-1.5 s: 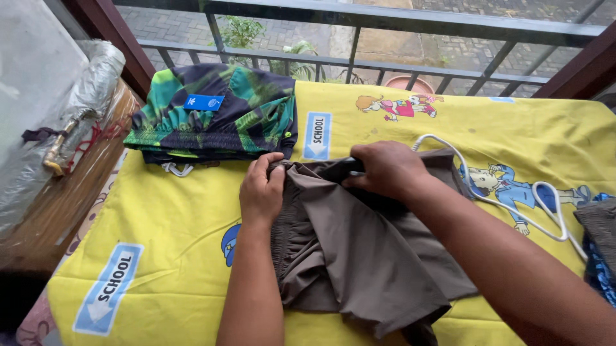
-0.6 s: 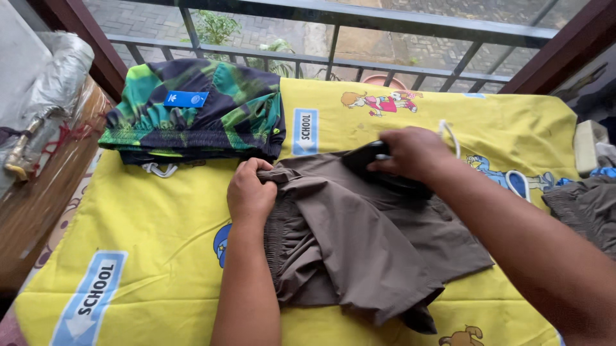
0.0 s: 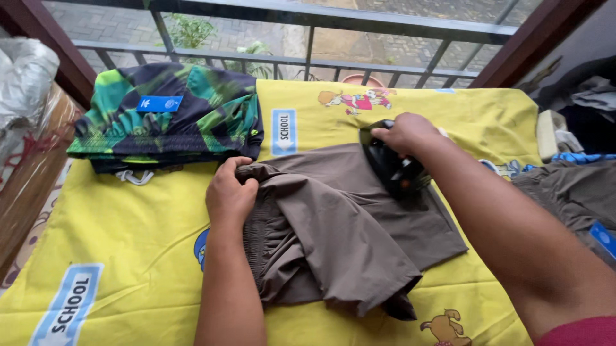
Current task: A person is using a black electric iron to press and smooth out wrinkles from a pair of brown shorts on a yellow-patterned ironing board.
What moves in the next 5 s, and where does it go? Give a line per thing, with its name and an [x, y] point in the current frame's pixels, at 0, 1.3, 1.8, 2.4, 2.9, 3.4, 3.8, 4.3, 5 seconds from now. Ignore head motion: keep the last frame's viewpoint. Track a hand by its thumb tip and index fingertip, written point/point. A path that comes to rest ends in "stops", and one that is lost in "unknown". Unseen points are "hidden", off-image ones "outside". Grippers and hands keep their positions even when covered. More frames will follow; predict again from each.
black electric iron: [395, 161] [485, 172] stops
brown shorts: [342, 226] [341, 216] [350, 213] [338, 215] [341, 215] [342, 213] [345, 220] [357, 103] [360, 210]
left hand: [248, 183]/[250, 163] [253, 171]/[243, 156] [253, 168]/[244, 155] [246, 159]/[241, 163] [248, 162]/[240, 157] [254, 173]/[243, 155] [250, 163]/[249, 157] [241, 101]/[236, 83] [276, 284]/[290, 263]
right hand: [370, 135]/[395, 140] [355, 293]/[341, 265] [422, 147]/[417, 148] [384, 214]/[392, 192] [431, 260]/[425, 256] [401, 176]/[403, 150] [398, 157]/[397, 151] [503, 80]/[505, 90] [484, 253]/[459, 246]

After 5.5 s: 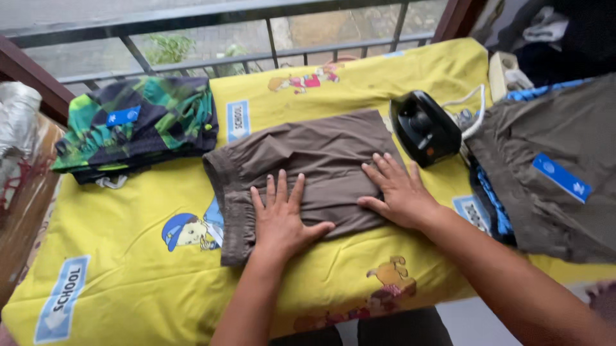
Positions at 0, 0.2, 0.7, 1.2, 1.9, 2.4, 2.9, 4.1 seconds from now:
black electric iron: [424, 129] [424, 129] [395, 143] [368, 180] [377, 143] [388, 142] [405, 191] [328, 213]
left hand: [331, 231]/[302, 177] [332, 232]/[302, 177] [332, 231]/[300, 178] [330, 231]/[296, 178] [356, 194]/[330, 161] [354, 192]/[331, 160] [353, 192]/[331, 161] [242, 215]/[230, 189]
right hand: [359, 201]/[364, 167] [394, 130]/[404, 107] [370, 122]/[398, 120] [347, 161]/[368, 152] [359, 119]/[384, 111] [369, 111]/[398, 111] [386, 165]/[413, 164] [328, 222]/[321, 197]

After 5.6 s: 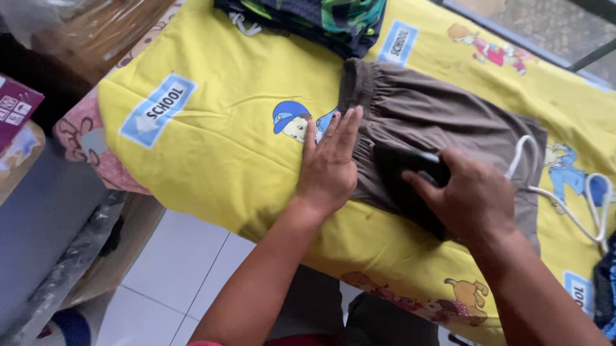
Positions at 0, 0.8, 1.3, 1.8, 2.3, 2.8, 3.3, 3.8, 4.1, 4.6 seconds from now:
black electric iron: [419, 187] [451, 187] [415, 121] [436, 115] [434, 112] [417, 94] [428, 96] [417, 89] [398, 87] [378, 94]
left hand: [344, 158]/[361, 109] [361, 150]/[374, 124] [405, 166]/[381, 121] [405, 165]/[384, 119] [406, 165]/[384, 122] [407, 165]/[384, 123] [408, 166]/[384, 125] [405, 165]/[386, 111] [398, 163]/[375, 103] [390, 162]/[363, 104]
right hand: [409, 179]/[440, 168] [442, 174]/[474, 166] [406, 117]/[428, 92] [426, 106]/[458, 96] [425, 97]/[452, 92] [403, 74]/[430, 71] [419, 77]/[448, 71] [406, 66]/[429, 64] [390, 70]/[415, 64] [364, 82]/[392, 72]

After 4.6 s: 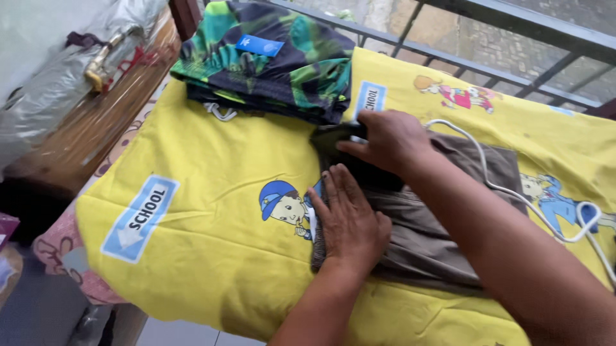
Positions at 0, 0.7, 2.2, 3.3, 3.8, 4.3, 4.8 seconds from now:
black electric iron: [356, 156] [493, 185] [568, 212] [532, 239] [538, 278] [521, 235] [471, 249]
brown shorts: [416, 211] [416, 211] [416, 211] [407, 206] [406, 203] [417, 208] [417, 208]
left hand: [380, 220]/[343, 169] [378, 220]/[347, 170] [459, 273]/[473, 245] [431, 196]/[433, 192] [430, 149]/[429, 141] [457, 299]/[460, 260] [393, 282]/[402, 259]
right hand: [340, 148]/[365, 133] [481, 172]/[504, 164] [569, 196]/[605, 171] [538, 216]/[554, 198] [532, 267]/[550, 243] [509, 223]/[517, 201] [464, 247]/[474, 229]

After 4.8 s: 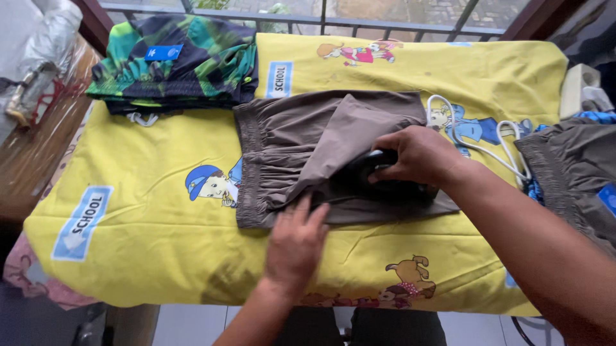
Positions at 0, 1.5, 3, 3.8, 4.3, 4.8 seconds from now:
black electric iron: [380, 181] [416, 203] [418, 150] [411, 134] [372, 132] [350, 126]
left hand: [325, 228]/[326, 205] [403, 210]/[402, 167] [347, 106]/[340, 97] [333, 127]/[296, 104] [346, 164]/[352, 151] [346, 169]/[353, 158]
right hand: [373, 180]/[381, 163] [396, 190]/[408, 174] [411, 107]/[426, 115] [400, 116]/[419, 114] [359, 123]/[366, 109] [334, 124]/[347, 108]

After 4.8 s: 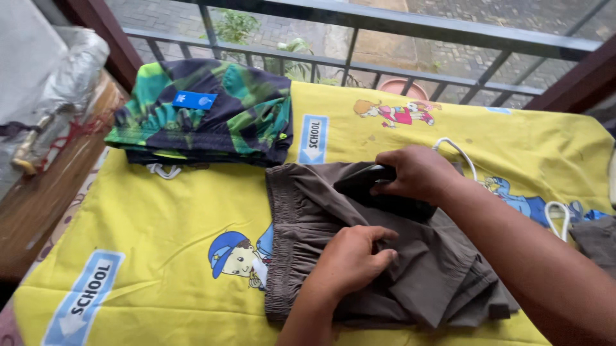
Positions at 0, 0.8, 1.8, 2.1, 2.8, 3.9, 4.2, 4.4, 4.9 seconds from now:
black electric iron: [385, 190] [402, 178] [449, 191] [455, 199] [538, 200] [532, 202] stops
brown shorts: [380, 245] [383, 243] [386, 251] [387, 251] [387, 247] [374, 242] [374, 242] [376, 241] [340, 231]
left hand: [393, 255]/[397, 238] [389, 237]/[392, 217] [382, 227]/[387, 187] [394, 226]/[373, 173] [389, 225]/[379, 186] [406, 264]/[392, 214] [401, 263]/[390, 211] [406, 249]/[399, 212] [281, 179]/[315, 186]
right hand: [374, 193]/[387, 176] [384, 170]/[403, 158] [437, 170]/[460, 165] [448, 183]/[472, 180] [469, 188]/[496, 170] [436, 207]/[464, 187] [464, 255]/[503, 233] [458, 254]/[468, 252] [323, 237]/[333, 228]

